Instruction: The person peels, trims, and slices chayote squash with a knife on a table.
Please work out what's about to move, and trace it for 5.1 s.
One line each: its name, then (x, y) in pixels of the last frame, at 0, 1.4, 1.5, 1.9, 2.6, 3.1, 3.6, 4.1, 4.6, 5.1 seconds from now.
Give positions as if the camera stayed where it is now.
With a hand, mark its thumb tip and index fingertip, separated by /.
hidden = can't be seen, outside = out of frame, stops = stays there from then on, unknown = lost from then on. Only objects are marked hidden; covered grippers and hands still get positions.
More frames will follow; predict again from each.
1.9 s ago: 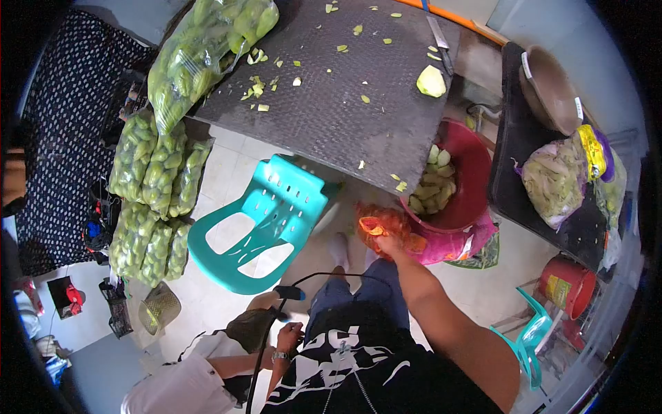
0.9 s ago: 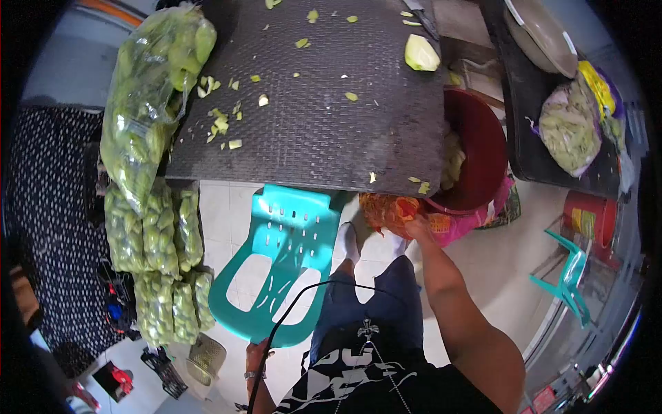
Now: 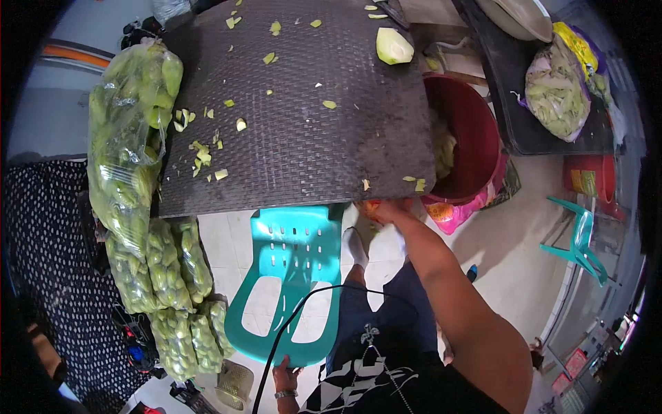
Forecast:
orange plastic bag: (374, 208) (383, 223) (379, 227) (397, 248) (397, 248) (404, 218) (409, 218) (390, 221) (383, 225) (384, 226)
teal plastic chair with backrest: (290, 279) (287, 276) (285, 279) (276, 270) (272, 272) (279, 271) stops
left hand: (285, 356)/(286, 354) (273, 345)/(274, 338) (269, 346)/(270, 338) (252, 333)/(255, 326) (206, 314)/(196, 309) (287, 333)/(275, 320) (353, 277)/(354, 273) (388, 222)/(397, 230) (388, 251)/(386, 253) (390, 240)/(386, 243)
right hand: (368, 203)/(379, 183) (395, 236)/(408, 216) (400, 257)/(411, 238) (437, 305)/(449, 298) (436, 311)/(444, 311) (421, 247)/(448, 239) (423, 222)/(424, 216) (385, 239)/(380, 240) (420, 240)/(410, 251) (400, 229)/(386, 233)

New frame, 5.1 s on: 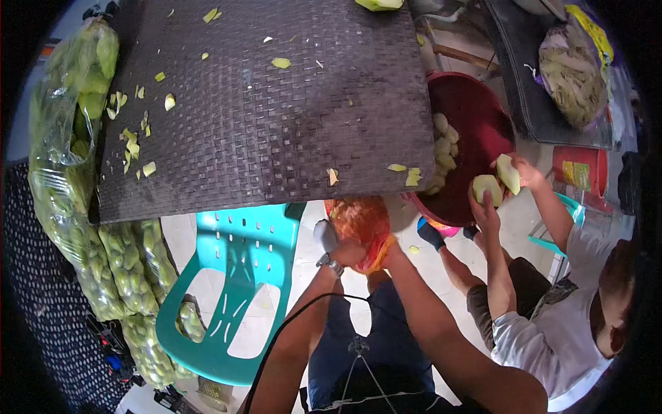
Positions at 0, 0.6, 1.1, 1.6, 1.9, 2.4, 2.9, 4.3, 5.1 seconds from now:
orange plastic bag: (360, 228) (368, 211) (379, 210) (367, 209) stops
teal plastic chair with backrest: (234, 285) (234, 285) (234, 285) (234, 285) (234, 285) (234, 285) (234, 285) (238, 298) (224, 301)
left hand: (368, 241)/(363, 244) (365, 213)/(362, 208) (374, 211)/(360, 203) (350, 230)/(344, 221) (337, 249)/(331, 245) (316, 291)/(316, 287) (306, 303)/(307, 299) (225, 366)/(217, 375) (232, 332)/(205, 332)
right hand: (380, 227)/(364, 231) (382, 198)/(378, 187) (380, 205)/(368, 204) (367, 201)/(367, 192) (368, 199)/(372, 191) (362, 177)/(370, 173) (375, 198)/(384, 198) (424, 273)/(429, 276) (424, 255)/(427, 257)

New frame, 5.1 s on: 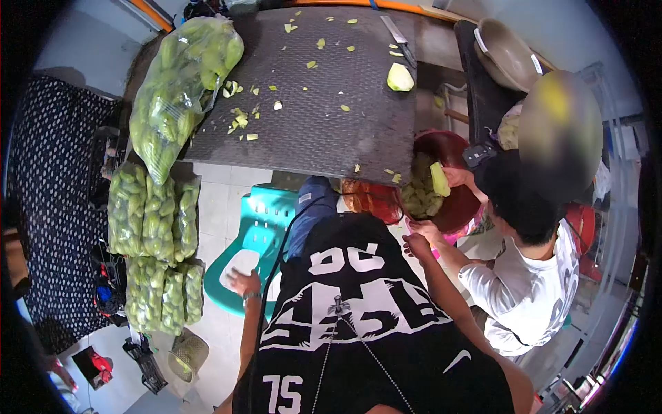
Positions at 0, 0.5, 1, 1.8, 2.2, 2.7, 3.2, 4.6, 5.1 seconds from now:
teal plastic chair with backrest: (253, 248) (256, 201) (245, 213) stops
peeled chayote half: (399, 78) (399, 78) (399, 78) (399, 78) (401, 83) (336, 132) (298, 172) (285, 126) (286, 127)
left hand: (252, 272)/(230, 267) (261, 219)/(262, 219) (249, 189)/(244, 185) (258, 213)/(257, 211) (217, 198)/(220, 197) (218, 148)/(218, 132) (289, 181)/(302, 151) (279, 122)/(298, 117) (279, 122)/(297, 116)
right hand: (402, 237)/(404, 241) (420, 204)/(408, 215) (408, 155)/(419, 163) (381, 95)/(397, 82) (395, 90)/(397, 73) (345, 125)/(343, 120) (297, 160)/(303, 150) (294, 172)/(295, 164) (393, 47)/(408, 40)

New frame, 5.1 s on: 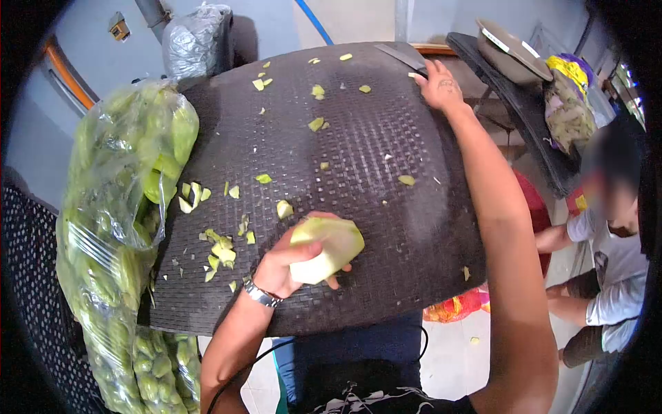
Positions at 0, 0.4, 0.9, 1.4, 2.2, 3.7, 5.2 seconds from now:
peeled chayote half: (326, 248) (320, 239) (315, 240) (324, 270) (318, 301) (260, 303) (255, 337)
kitchen knife with black handle: (403, 60) (420, 72) (436, 157) (340, 288) (299, 335) (351, 241) (339, 279)
left hand: (316, 244)/(338, 219) (321, 248)/(335, 213) (317, 245)/(323, 212) (331, 275)/(329, 241) (327, 318)/(313, 284) (266, 311)/(252, 286) (215, 304)/(258, 294)
right hand: (418, 75)/(430, 61) (417, 87)/(431, 82) (437, 184)/(446, 175) (363, 318)/(395, 249) (333, 344)/(337, 274) (368, 243)/(384, 235) (374, 266)/(399, 228)

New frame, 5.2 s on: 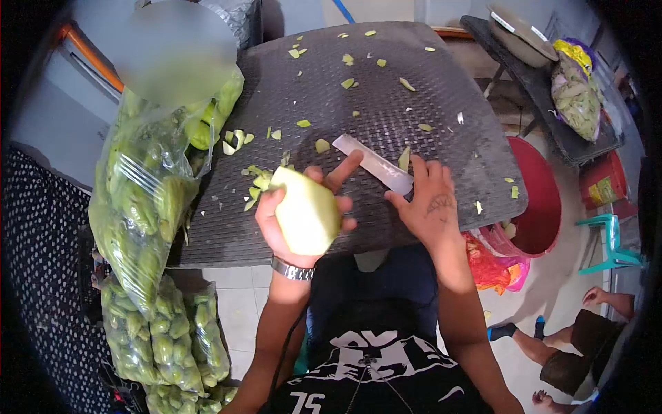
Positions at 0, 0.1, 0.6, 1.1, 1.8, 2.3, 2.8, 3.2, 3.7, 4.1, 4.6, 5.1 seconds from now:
peeled chayote half: (306, 211) (319, 203) (338, 211) (428, 210) (447, 215) (444, 213) (442, 212) (438, 210) (437, 210) (436, 210) (422, 168) (418, 143)
left hand: (272, 188)/(312, 175) (284, 177)/(332, 162) (305, 185)/(356, 172) (411, 188)/(453, 176) (437, 201)/(472, 183) (429, 194)/(463, 183) (433, 188)/(466, 175) (423, 190)/(459, 178) (421, 188)/(455, 177) (420, 189)/(454, 176) (402, 151)/(443, 140) (398, 128)/(437, 126)
right hand: (399, 184)/(419, 149) (403, 174)/(423, 146) (404, 166)/(386, 170) (476, 171)/(447, 159) (478, 176)/(463, 159) (475, 181)/(459, 166) (474, 178)/(457, 157) (473, 183)/(461, 160) (469, 183)/(459, 163) (467, 182)/(458, 162) (489, 175)/(480, 161) (438, 239)/(439, 216)

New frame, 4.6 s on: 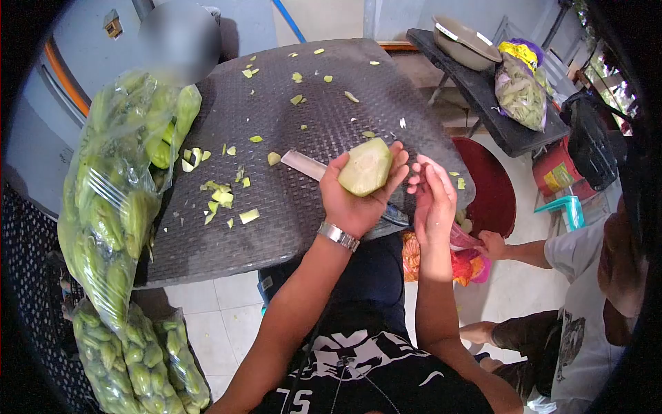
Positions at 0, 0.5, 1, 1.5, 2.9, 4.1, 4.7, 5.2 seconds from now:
peeled chayote half: (365, 167) (359, 144) (356, 150) (344, 155) (327, 169) (326, 186) (325, 190) (314, 178)
left hand: (345, 154)/(382, 140) (341, 133)/(374, 126) (345, 132)/(375, 139) (329, 137)/(365, 135) (316, 148)/(344, 157) (307, 155)/(345, 158) (306, 159)/(344, 164) (300, 142)/(331, 146)
right hand: (430, 167)/(420, 156) (386, 228)/(385, 208) (380, 232)/(376, 210) (489, 193)/(439, 150) (478, 187)/(425, 150) (436, 185)/(429, 182) (438, 182)/(421, 168) (430, 181)/(426, 185)

